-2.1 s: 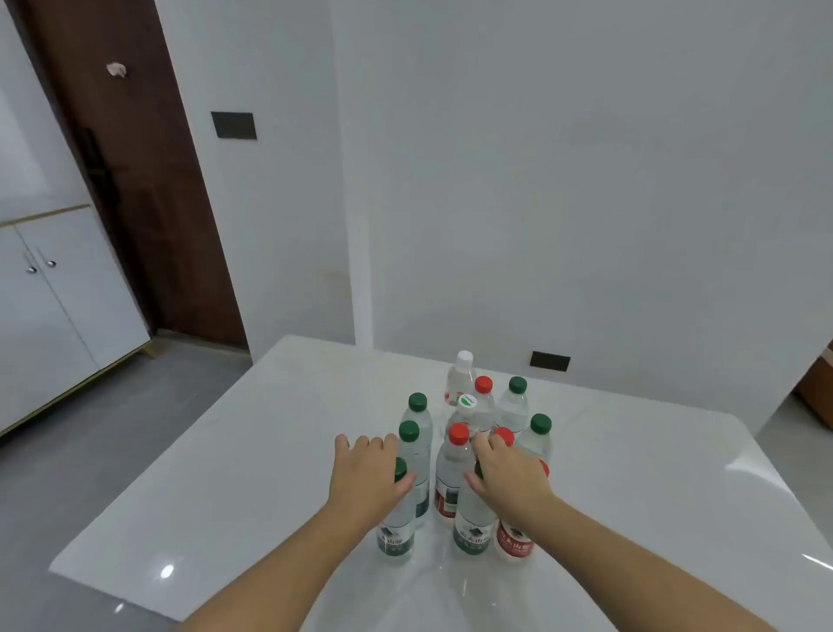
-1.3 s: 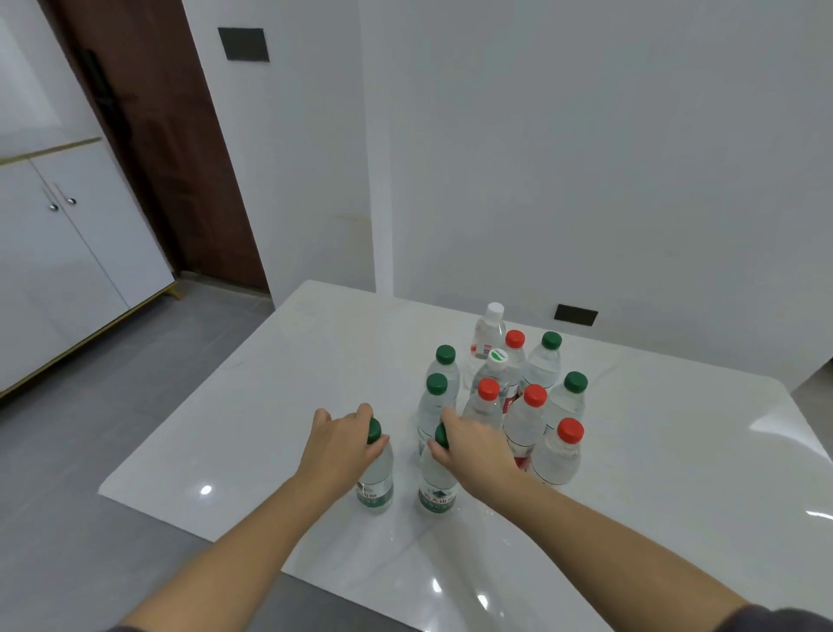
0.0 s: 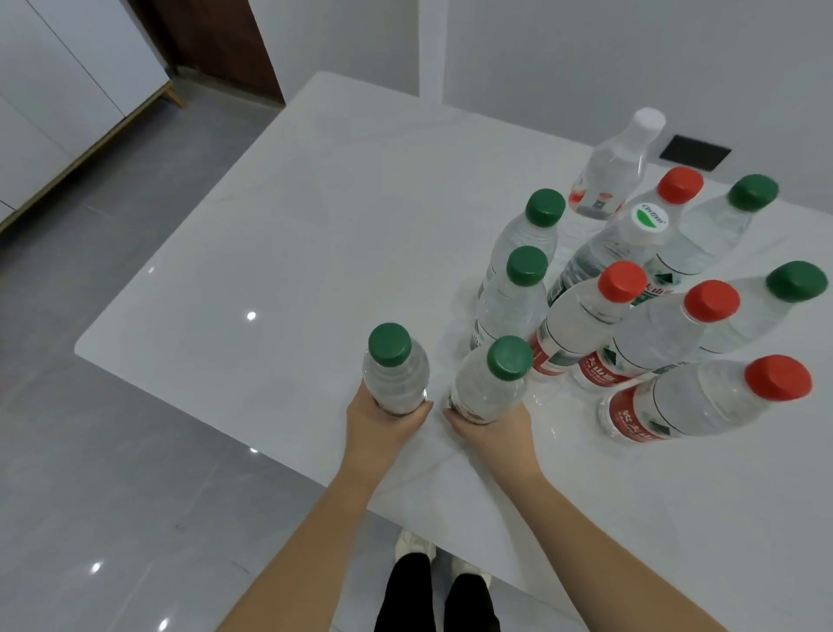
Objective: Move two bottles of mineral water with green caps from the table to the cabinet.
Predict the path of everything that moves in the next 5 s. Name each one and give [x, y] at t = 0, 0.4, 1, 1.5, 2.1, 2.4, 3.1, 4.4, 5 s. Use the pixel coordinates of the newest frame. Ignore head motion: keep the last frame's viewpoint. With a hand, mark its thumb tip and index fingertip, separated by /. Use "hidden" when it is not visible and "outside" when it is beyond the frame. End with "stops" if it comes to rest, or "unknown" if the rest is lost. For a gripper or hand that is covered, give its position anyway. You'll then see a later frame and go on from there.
green-capped water bottle: [396, 371] [371, 329] hidden hidden hidden hidden hidden outside outside
green-capped water bottle: [489, 382] [509, 327] hidden hidden hidden hidden hidden outside outside
left hand: [431, 405]/[406, 387] [436, 389]/[400, 365] unknown
right hand: [445, 412]/[470, 386] [456, 391]/[485, 355] unknown

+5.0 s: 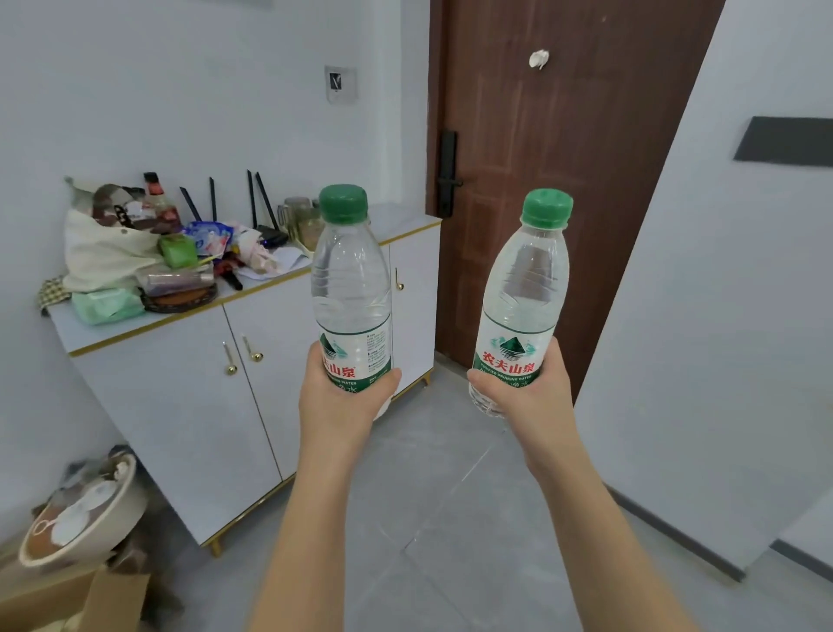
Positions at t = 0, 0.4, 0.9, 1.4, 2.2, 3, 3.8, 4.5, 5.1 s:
green-capped water bottle: [351, 302] [418, 222] [431, 199] [426, 171] [406, 180] [394, 192] [384, 188] [373, 182] [372, 182]
green-capped water bottle: [523, 302] [523, 218] [513, 199] [485, 173] [438, 176] [411, 190] [395, 187] [386, 181] [384, 181]
left hand: [400, 373]/[360, 340] [449, 272]/[418, 251] [455, 238]/[433, 223] [443, 201]/[426, 191] [420, 199]/[406, 193] [406, 208]/[393, 204] [394, 209]/[384, 204] [384, 203]/[374, 201] [381, 201]/[372, 200]
right hand: [469, 380]/[505, 335] [493, 272]/[517, 242] [490, 240]/[507, 217] [469, 204]/[484, 188] [432, 199]/[438, 187] [408, 210]/[411, 201] [399, 209]/[401, 205] [392, 201]/[395, 204] [392, 201]/[393, 203]

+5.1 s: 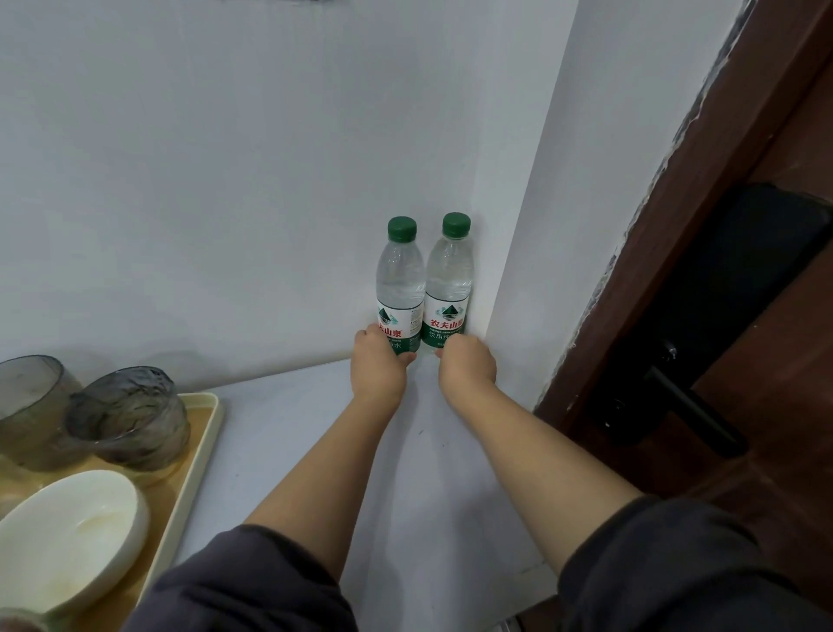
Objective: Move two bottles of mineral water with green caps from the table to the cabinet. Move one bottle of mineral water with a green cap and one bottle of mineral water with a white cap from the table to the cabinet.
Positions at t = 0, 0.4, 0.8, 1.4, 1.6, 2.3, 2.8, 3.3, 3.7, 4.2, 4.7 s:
left hand: [411, 354]/[386, 339] [410, 354]/[385, 340] [411, 397]/[360, 354] outside/[373, 615] outside outside unknown
right hand: [452, 350]/[456, 349] [456, 354]/[456, 352] [457, 398]/[473, 370] [489, 622]/[482, 522] outside/[460, 623] outside unknown

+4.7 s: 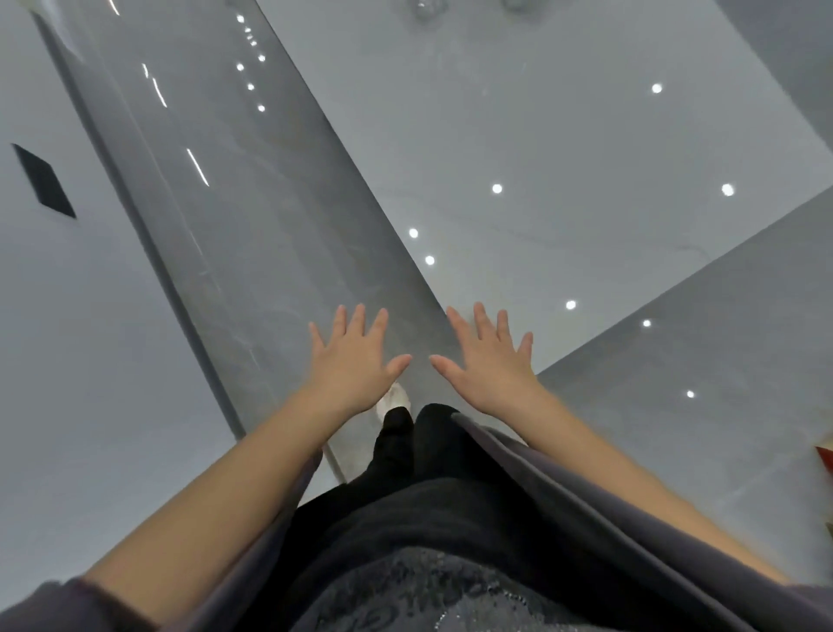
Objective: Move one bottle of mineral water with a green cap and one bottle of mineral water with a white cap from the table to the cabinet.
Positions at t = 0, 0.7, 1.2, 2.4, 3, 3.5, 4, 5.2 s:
green-capped water bottle: hidden outside outside outside [380, 28] [301, 174] [260, 304] hidden
white-capped water bottle: hidden outside outside outside [378, 3] [247, 191] [88, 313] hidden
left hand: [407, 349]/[380, 304] [342, 155]/[341, 117] [345, 27]/outside outside [347, 14]/[378, 5] [249, 157]/[288, 158] [186, 254]/[232, 272] unknown
right hand: [434, 351]/[453, 303] [393, 155]/[425, 135] [386, 23]/[444, 18] outside outside/[391, 43] [247, 173]/[271, 204] [168, 274]/[173, 328] unknown

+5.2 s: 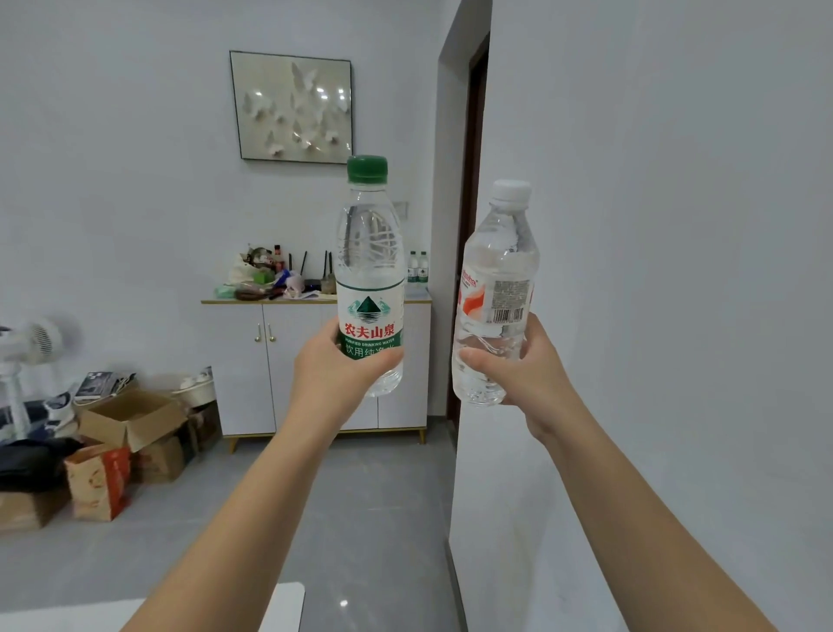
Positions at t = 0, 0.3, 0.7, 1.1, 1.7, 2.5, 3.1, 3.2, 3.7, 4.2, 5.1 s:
green-capped water bottle: [370, 276] [355, 265] [372, 264] [384, 256] [373, 260] [373, 252] [387, 255] [388, 259] [391, 271] stops
white-capped water bottle: [495, 295] [481, 288] [469, 279] [452, 265] [425, 260] [409, 257] [417, 257] [415, 261] [410, 273] [411, 279] [405, 276]
left hand: [401, 352]/[379, 322] [387, 335]/[366, 307] [397, 315]/[379, 292] [406, 293]/[393, 274] [388, 282]/[378, 271] [382, 267]/[375, 257] [395, 266]/[388, 259] [395, 270]/[389, 263] [396, 277]/[390, 274] stops
right hand: [461, 351]/[485, 311] [449, 340]/[469, 302] [441, 315]/[458, 289] [430, 290]/[443, 268] [406, 278]/[417, 263] [393, 268]/[401, 258] [406, 266]/[412, 257] [405, 268]/[411, 261] [401, 277]/[408, 271] [402, 284]/[410, 278] [400, 282]/[407, 279]

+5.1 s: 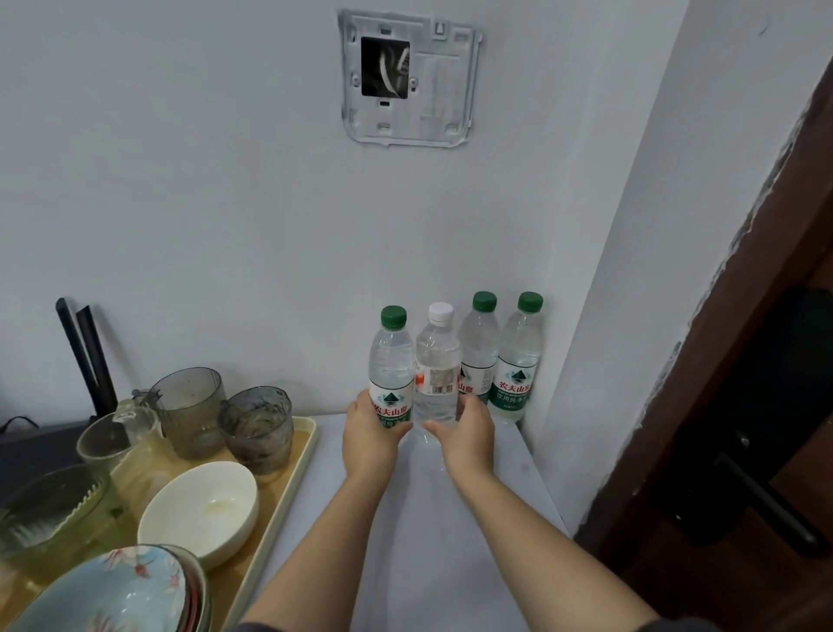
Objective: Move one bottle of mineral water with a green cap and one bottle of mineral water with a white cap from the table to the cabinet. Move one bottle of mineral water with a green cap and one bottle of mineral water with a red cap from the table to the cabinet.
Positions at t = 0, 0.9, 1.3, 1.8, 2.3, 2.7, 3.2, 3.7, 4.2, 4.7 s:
white-capped water bottle: [437, 371] [436, 358] [436, 358] [424, 357] [424, 357] [424, 357] hidden hidden hidden hidden
left hand: [410, 424]/[382, 399] [407, 407]/[389, 385] [407, 412]/[373, 390] [434, 475]/[383, 443] outside/[376, 582] outside outside unknown
right hand: [424, 423]/[450, 403] [435, 403]/[446, 410] [438, 412]/[453, 408] [470, 475]/[488, 421] [479, 605]/[478, 516] outside outside unknown

